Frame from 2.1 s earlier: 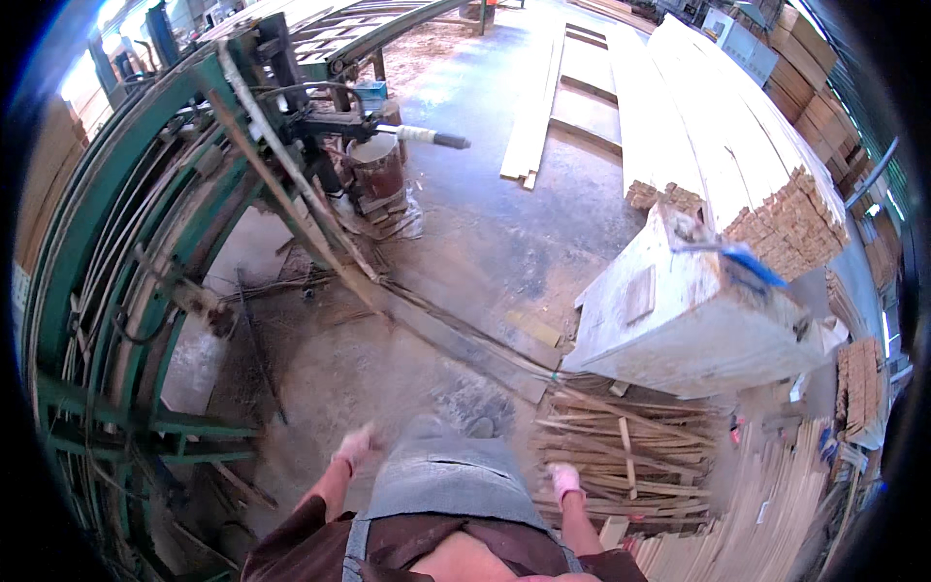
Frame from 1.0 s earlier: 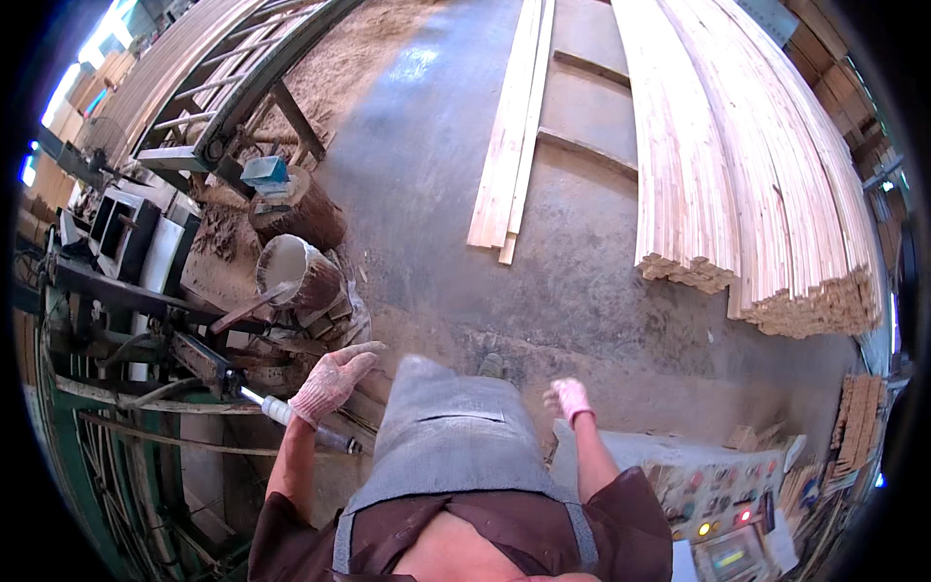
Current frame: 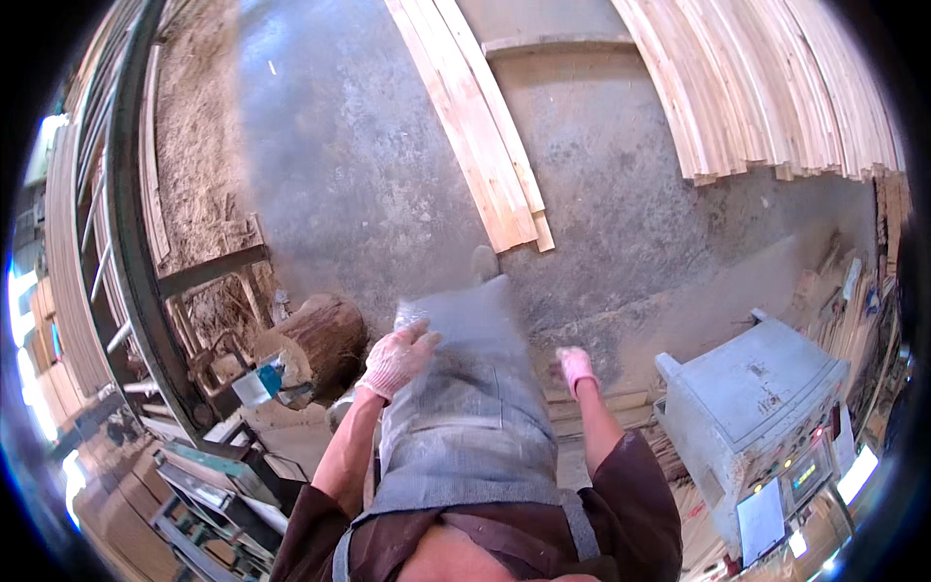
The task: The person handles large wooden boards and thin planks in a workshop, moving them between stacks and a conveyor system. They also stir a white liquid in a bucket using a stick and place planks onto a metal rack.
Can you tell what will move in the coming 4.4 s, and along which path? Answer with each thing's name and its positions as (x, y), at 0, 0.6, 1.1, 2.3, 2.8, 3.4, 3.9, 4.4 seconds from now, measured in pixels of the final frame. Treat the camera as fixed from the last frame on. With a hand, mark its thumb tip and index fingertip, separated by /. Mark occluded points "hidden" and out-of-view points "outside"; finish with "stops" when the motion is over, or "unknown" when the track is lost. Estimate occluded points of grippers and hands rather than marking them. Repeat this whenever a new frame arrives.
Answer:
long thin wooden plank: (444, 109) (444, 109) (431, 96) (111, 138) (144, 63) (168, 17) hidden (182, 68)
left hand: (431, 334)/(422, 321) (411, 241)/(408, 221) (413, 227)/(411, 211) (220, 306)/(235, 314) (191, 315)/(200, 310) (184, 58)/(187, 65) (139, 134)/(146, 135) (161, 165)/(167, 172)
right hand: (554, 350)/(556, 350) (507, 244)/(507, 249) (504, 240)/(499, 247) (234, 191)/(249, 198) (180, 97)/(192, 102) (175, 114)/(185, 114) (212, 19)/(215, 34) outside

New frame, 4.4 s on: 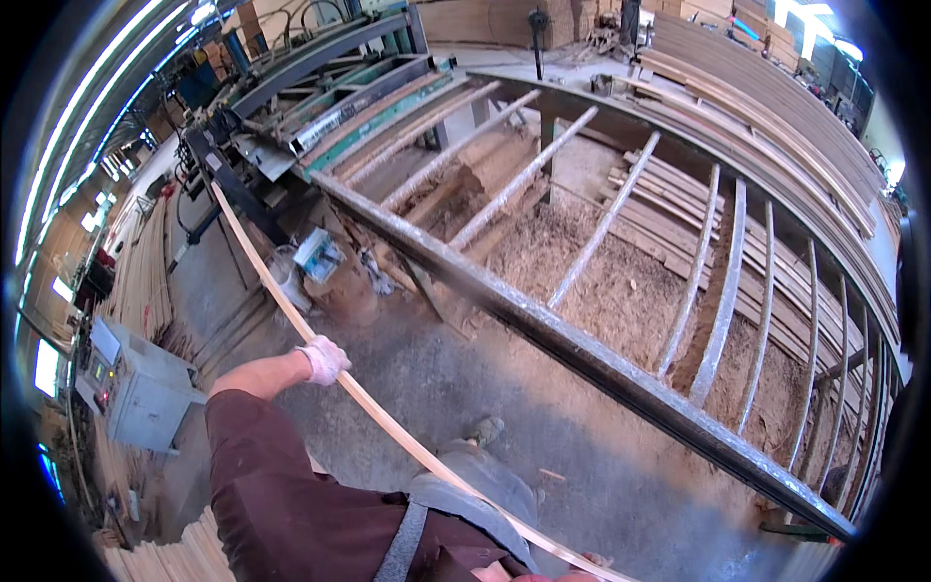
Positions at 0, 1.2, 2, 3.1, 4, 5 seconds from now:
long thin wooden plank: (436, 466) (585, 521) (618, 530) (602, 299) (566, 136) (566, 136)
left hand: (331, 375)/(337, 371) (303, 326)/(310, 324) (348, 344)/(348, 339) (520, 234)/(516, 212) (384, 462)/(398, 471) (253, 405)/(265, 411)
right hand: (615, 564)/(611, 557) (600, 537)/(581, 524) (634, 548)/(622, 528) (641, 301)/(628, 298) (411, 186)/(413, 192) (310, 316)/(315, 321)

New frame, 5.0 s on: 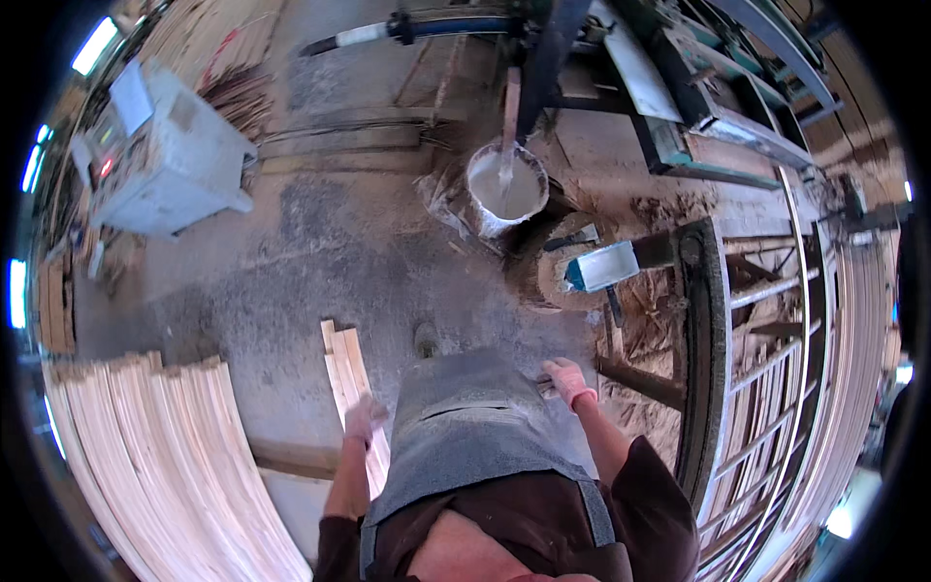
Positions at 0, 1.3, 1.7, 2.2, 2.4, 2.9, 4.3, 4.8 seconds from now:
reddish-brown glue bucket: (506, 188) (506, 188) (503, 185) (493, 204) (496, 209) (504, 181) (677, 238) (683, 244)
wooden stirring stick: (509, 124) (496, 182) (499, 215) (494, 216) (492, 220) (465, 217) (575, 275) (581, 287)
left hand: (368, 395)/(377, 400) (488, 182)/(514, 169) (487, 152)/(479, 135) (486, 164)/(478, 159) (484, 171)/(480, 166) (483, 161)/(475, 147) (636, 289)/(636, 255) (640, 298)/(644, 266)
right hand: (543, 368)/(539, 368) (505, 187)/(488, 189) (486, 213)/(480, 224) (475, 273)/(478, 281) (474, 276)/(479, 287) (463, 244)/(464, 254) (589, 309)/(585, 304) (596, 316)/(593, 314)

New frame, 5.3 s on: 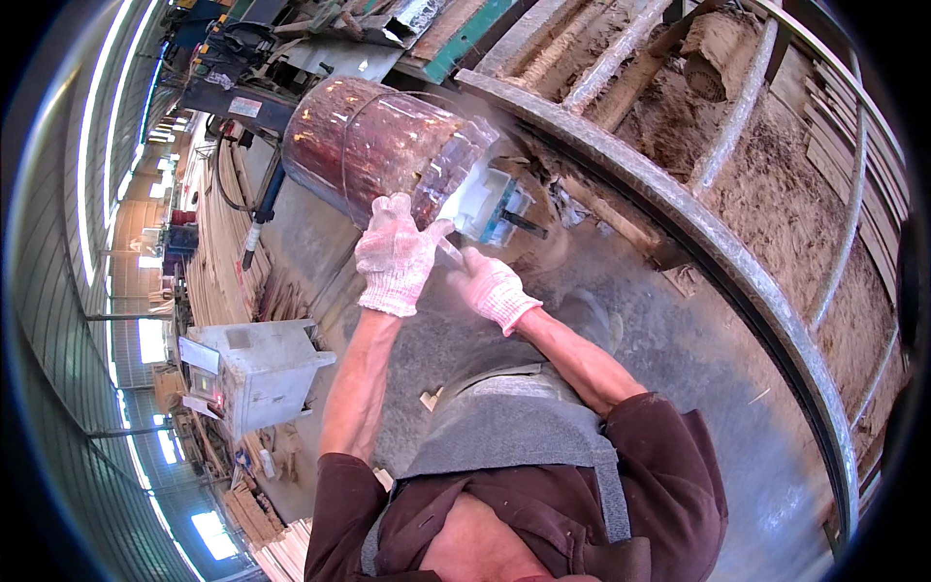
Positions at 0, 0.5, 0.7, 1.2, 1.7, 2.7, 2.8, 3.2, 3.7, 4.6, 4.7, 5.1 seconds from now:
reddish-brown glue bucket: (388, 154) (376, 145) (375, 144) (378, 151) (374, 159) (399, 172) (401, 172) (405, 172) (402, 170) (395, 167) (392, 164) (360, 175)
wooden stirring stick: (452, 253) (448, 257) (448, 257) (451, 261) (455, 260) (477, 245) (486, 246) (495, 287) (503, 266) (535, 319) (526, 311) (497, 326)
left hand: (446, 228)/(406, 207) (444, 233)/(400, 207) (444, 233)/(400, 207) (434, 226)/(397, 203) (414, 209)/(384, 194) (374, 160)/(363, 157) (374, 158)/(363, 154) (377, 155)/(368, 153) (373, 156)/(364, 155) (365, 158)/(358, 158) (360, 158)/(353, 159) (342, 189)/(332, 190)
right hand: (451, 275)/(465, 268) (446, 279)/(459, 262) (446, 278)/(460, 265) (445, 281)/(459, 265) (439, 272)/(456, 266) (471, 310)/(481, 271) (484, 328)/(498, 284) (526, 394)/(538, 342) (516, 341)/(530, 316) (561, 425)/(576, 425) (538, 416)/(551, 420) (448, 322)/(460, 333)

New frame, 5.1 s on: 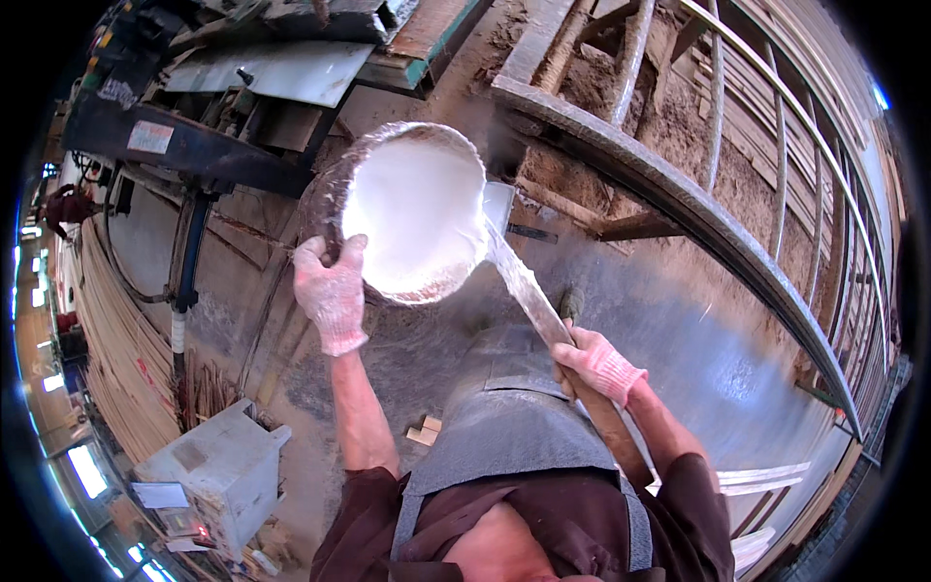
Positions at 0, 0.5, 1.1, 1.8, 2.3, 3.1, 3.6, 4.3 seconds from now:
reddish-brown glue bucket: (404, 214) (378, 274) (349, 263) (362, 244) stops
wooden stirring stick: (556, 338) (543, 330) (458, 294) (380, 321) (292, 226) stops
putty knife with dark handle: hidden hidden hidden hidden (459, 218) (421, 284) (381, 270) (422, 268)
left hand: (358, 237)/(327, 241) (348, 295)/(317, 300) (320, 282)/(319, 300) (336, 256)/(332, 259) (329, 254)/(328, 260) (325, 359)/(327, 365) (325, 350)/(327, 357) (322, 346)/(322, 352)
right hand: (557, 354)/(558, 358) (528, 349)/(534, 349) (440, 319)/(446, 322) (360, 299)/(373, 309) (440, 241)/(463, 241) (416, 289)/(430, 290) (383, 285)/(399, 290) (419, 290)/(435, 283)

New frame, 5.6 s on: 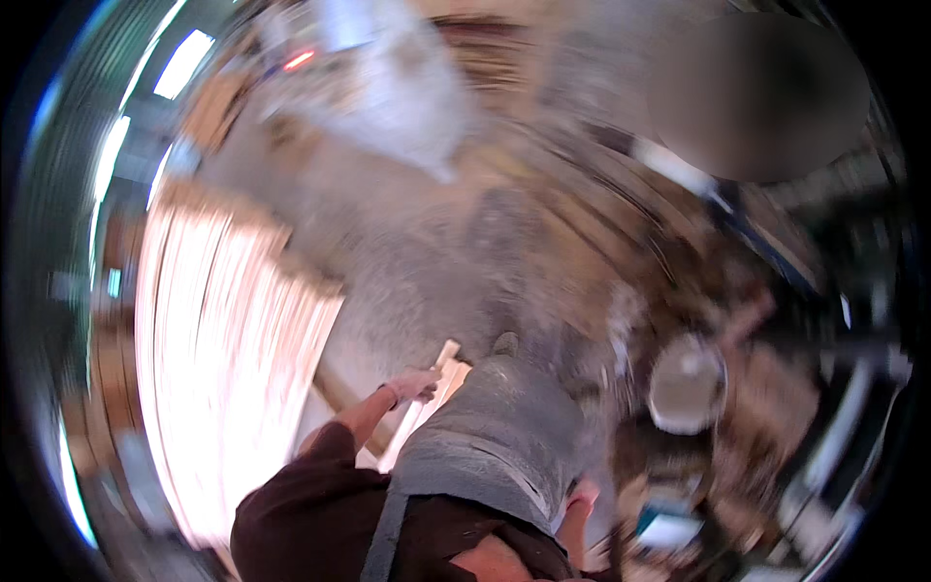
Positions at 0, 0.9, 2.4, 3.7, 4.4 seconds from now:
bundle of long wooden planks: (291, 407) (291, 407) (332, 376) (303, 401) (291, 395)
left hand: (434, 369)/(434, 373) (354, 388)/(366, 388) (350, 331)/(358, 328) (328, 351)/(334, 346) (315, 341)/(317, 339)
right hand: (578, 473)/(577, 472) (369, 212)/(377, 214) (337, 303)/(346, 298) (305, 327)/(319, 320) (298, 323)/(315, 317)

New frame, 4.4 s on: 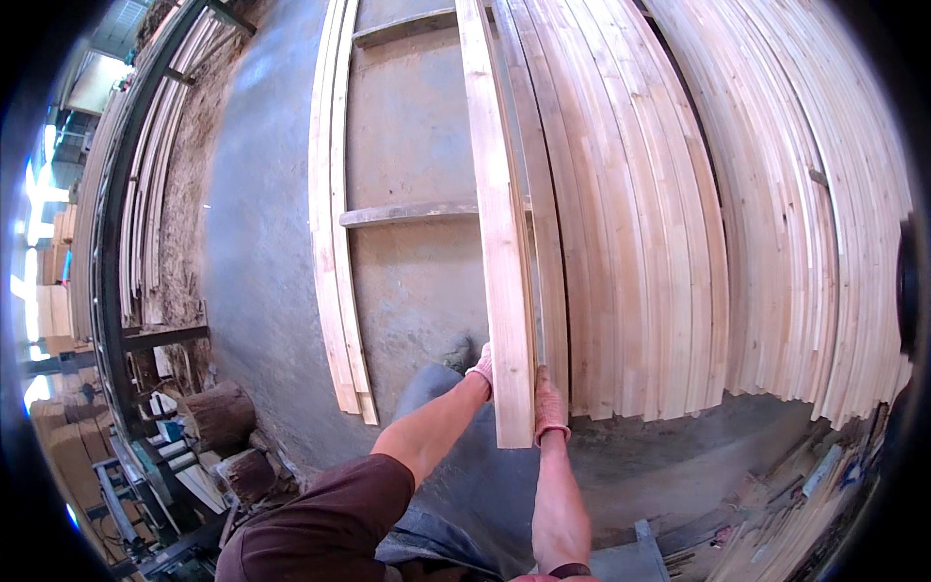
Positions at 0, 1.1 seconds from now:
bundle of long wooden planks: (499, 189) (262, 263)
left hand: (514, 335)/(523, 332) (323, 420)/(341, 414)
right hand: (545, 367)/(529, 383) (384, 466)/(384, 460)

